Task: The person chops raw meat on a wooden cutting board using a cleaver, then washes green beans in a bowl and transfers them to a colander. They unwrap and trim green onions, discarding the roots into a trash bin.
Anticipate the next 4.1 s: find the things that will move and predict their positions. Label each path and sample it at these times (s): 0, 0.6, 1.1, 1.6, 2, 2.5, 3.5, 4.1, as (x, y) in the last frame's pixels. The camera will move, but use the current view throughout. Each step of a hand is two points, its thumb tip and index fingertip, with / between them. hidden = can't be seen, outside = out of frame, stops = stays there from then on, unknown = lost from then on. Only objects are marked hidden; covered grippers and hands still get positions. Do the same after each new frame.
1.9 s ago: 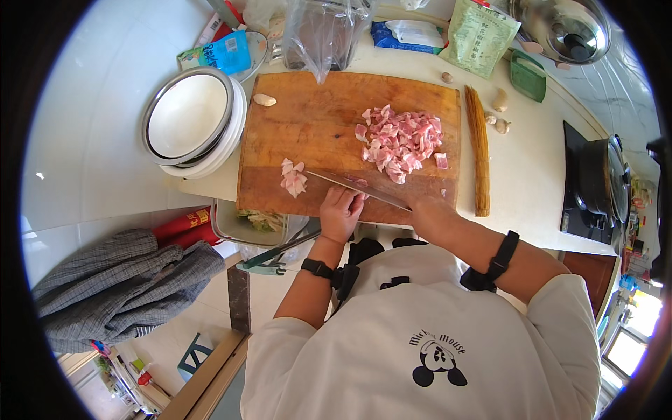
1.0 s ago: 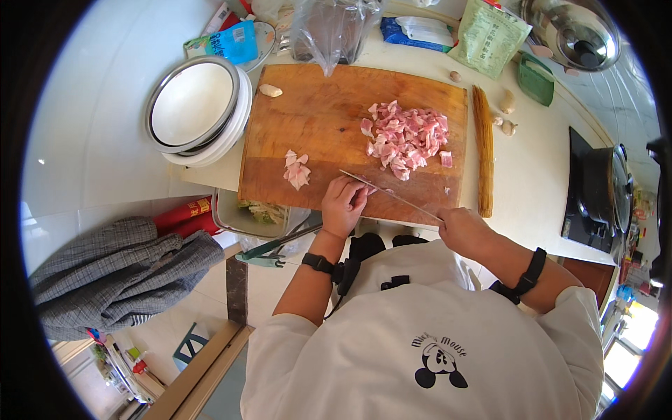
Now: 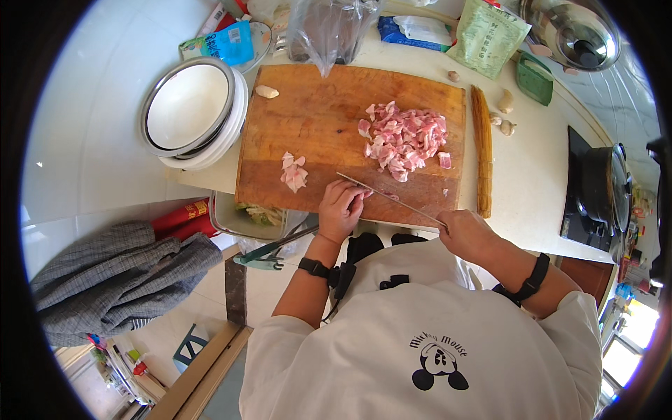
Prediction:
steel cleaver with wooden handle: (404, 206) (371, 188) (403, 202) (385, 192) (384, 189) (403, 201) (396, 192) (396, 199)
right hand: (444, 228)/(443, 225) (405, 205)/(398, 196) (441, 225)/(440, 221) (422, 215)/(420, 212) (423, 214)/(419, 207) (442, 228)/(439, 223) (429, 214)/(430, 211) (438, 224)/(436, 221)

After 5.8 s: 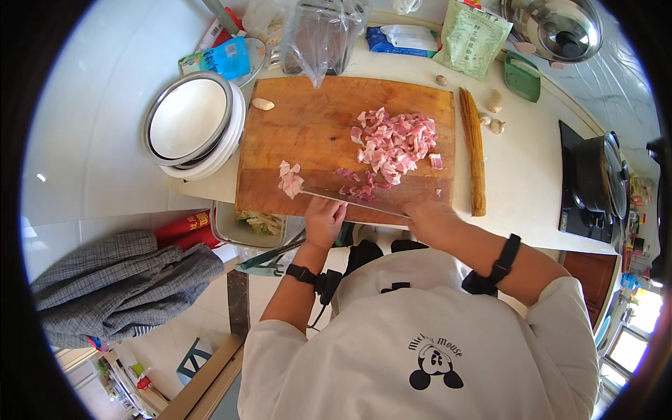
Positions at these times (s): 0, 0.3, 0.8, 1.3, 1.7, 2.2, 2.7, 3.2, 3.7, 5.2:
steel cleaver with wooden handle: (370, 206) (415, 202) (430, 197) (428, 202) (415, 212) (413, 207) (426, 209) (422, 194) (413, 198) (504, 208)
small portion of dark red lean meat: (359, 185) (368, 182) (384, 183) (348, 181) (295, 108) (335, 103) (387, 94) (390, 87) (390, 87) (378, 95)
left hand: (343, 203)/(344, 198) (350, 189)/(341, 174) (386, 191)/(376, 181) (351, 178)/(347, 174) (303, 108)/(297, 106) (341, 107)/(338, 103) (388, 99)/(390, 87) (409, 181)/(406, 152) (370, 164)/(366, 171) (363, 86)/(360, 82)
right hand: (412, 221)/(407, 217) (453, 219)/(447, 208) (464, 220)/(457, 214) (461, 218)/(453, 210) (456, 223)/(452, 214) (458, 221)/(454, 209) (467, 223)/(465, 213) (466, 198)/(460, 181) (460, 198)/(451, 182) (511, 235)/(512, 244)

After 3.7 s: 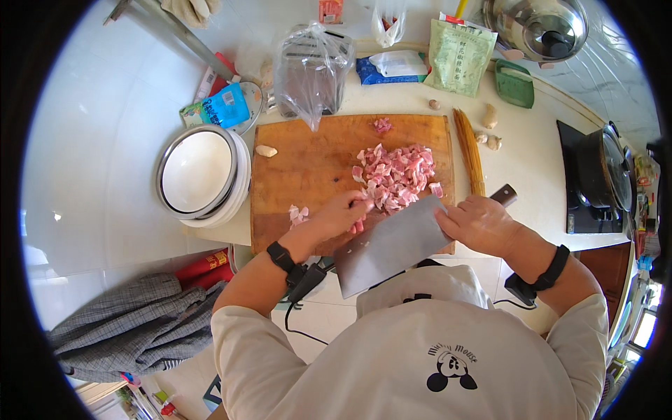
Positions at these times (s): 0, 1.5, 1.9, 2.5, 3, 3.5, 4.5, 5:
steel cleaver with wooden handle: (414, 233) (510, 221) (492, 186) (467, 152) stops
small portion of dark red lean meat: (382, 125) (373, 129) (373, 129) (373, 129) (373, 129) (373, 129) (377, 128) (369, 128)
left hand: (371, 203)/(369, 209) (357, 123)/(354, 118) (345, 190)/(344, 178) (347, 176)/(345, 167) (358, 137)/(354, 131) (389, 175)/(390, 166) (374, 124)/(375, 118) (357, 112)/(359, 107)
right hand: (458, 227)/(448, 214) (515, 250)/(517, 258) (508, 224)/(508, 214) (483, 192)/(489, 164) (484, 201)/(490, 176) (487, 206)/(491, 180) (494, 198)/(484, 186) (491, 203)/(485, 178)

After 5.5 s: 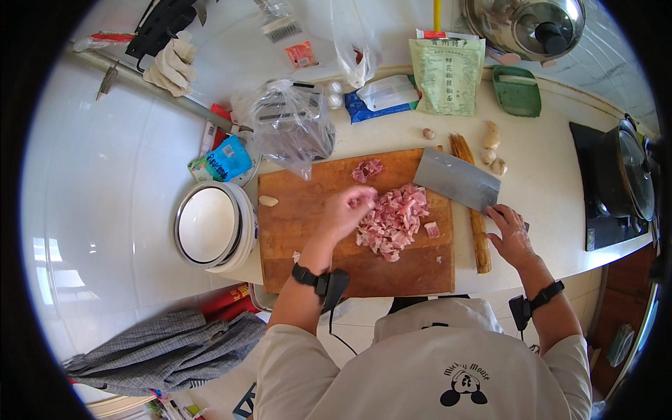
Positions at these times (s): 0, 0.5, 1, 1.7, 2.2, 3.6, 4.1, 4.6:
left hand: (368, 202)/(367, 192) (356, 178)/(357, 171) (344, 170)/(344, 167) (381, 207)/(382, 202) (346, 179)/(343, 168) (372, 207)/(367, 203) (369, 166)/(368, 157) (337, 191)/(333, 171)
right hand: (493, 238)/(491, 209) (519, 241)/(515, 219) (530, 259)/(529, 236) (536, 259)/(536, 239) (542, 265)/(544, 245) (539, 272)/(537, 253) (542, 290)/(541, 273) (542, 297)/(542, 281)

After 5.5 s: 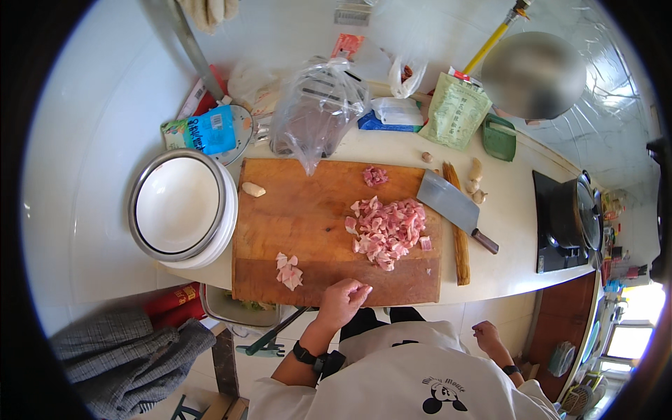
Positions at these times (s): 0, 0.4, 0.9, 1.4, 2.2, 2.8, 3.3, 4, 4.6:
steel two-handled colander: hidden hidden hidden hidden (600, 246) (600, 246) (600, 246) (602, 263) (607, 297)
left hand: (369, 289)/(362, 291) (391, 290)/(390, 273) (431, 317)/(431, 304) (458, 311)/(458, 300) (516, 318)/(517, 307) (556, 309)/(553, 301) (592, 282)/(584, 275) (606, 277)/(596, 280) (604, 274)/(597, 280)
right hand: (477, 330)/(473, 329) (472, 338)/(469, 337) (474, 352)/(472, 351) (471, 357)/(470, 355) (474, 381)/(471, 381) (530, 346)/(526, 346) (582, 299)/(577, 298) (595, 284)/(592, 282) (595, 311)/(594, 310)

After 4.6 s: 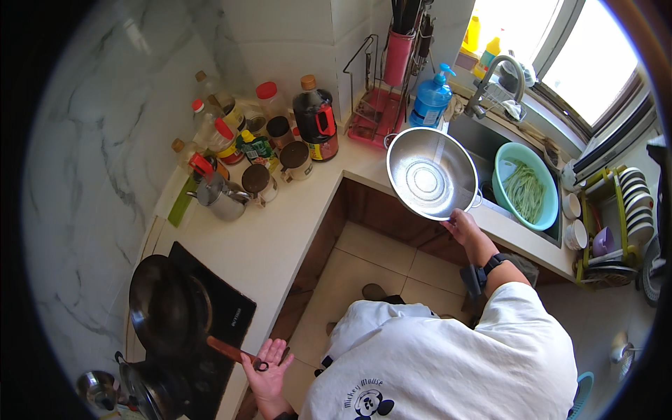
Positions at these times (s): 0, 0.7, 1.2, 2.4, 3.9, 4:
black wok with wooden handle: (168, 307) (162, 321) (165, 318) hidden hidden hidden
bunch of green beans: (525, 190) (525, 190) (525, 190) (524, 191) (527, 205) (526, 205)
left hand: (238, 354)/(271, 340) (248, 308)/(276, 291) (328, 327)/(325, 307) (537, 175)/(523, 158) (526, 189)/(522, 196) (525, 192)/(520, 196)
right hand: (450, 212)/(447, 211) (459, 184)/(451, 190) (446, 235)/(444, 233) (533, 213)/(537, 209) (540, 181)/(540, 187) (539, 180)/(541, 186)

